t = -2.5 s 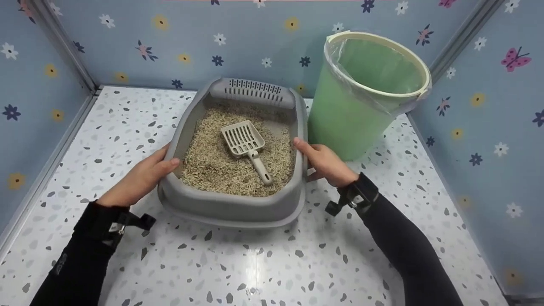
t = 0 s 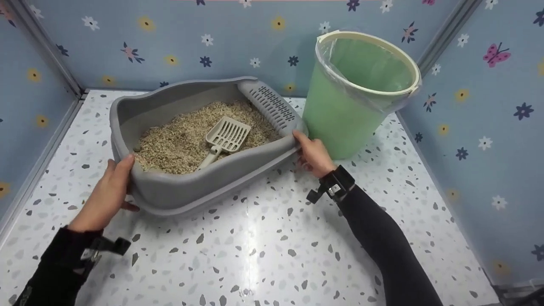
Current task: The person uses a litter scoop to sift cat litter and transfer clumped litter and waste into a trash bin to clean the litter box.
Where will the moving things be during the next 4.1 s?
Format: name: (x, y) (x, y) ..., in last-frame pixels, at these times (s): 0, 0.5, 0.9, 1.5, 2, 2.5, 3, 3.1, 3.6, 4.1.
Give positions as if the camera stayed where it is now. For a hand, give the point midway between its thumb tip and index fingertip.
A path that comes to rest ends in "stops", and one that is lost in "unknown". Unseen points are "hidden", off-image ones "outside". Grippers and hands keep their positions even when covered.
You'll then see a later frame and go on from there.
gray plastic litter box: (204, 146) (209, 146) (205, 139) (202, 131) (203, 134) (206, 135) (215, 137) (216, 137) (227, 134) (229, 131)
left hand: (115, 154) (131, 177) (117, 177) unknown
right hand: (289, 137) (288, 135) (286, 128) (279, 144) (275, 148) (285, 135) (287, 152) (288, 150) (286, 166) (283, 151)

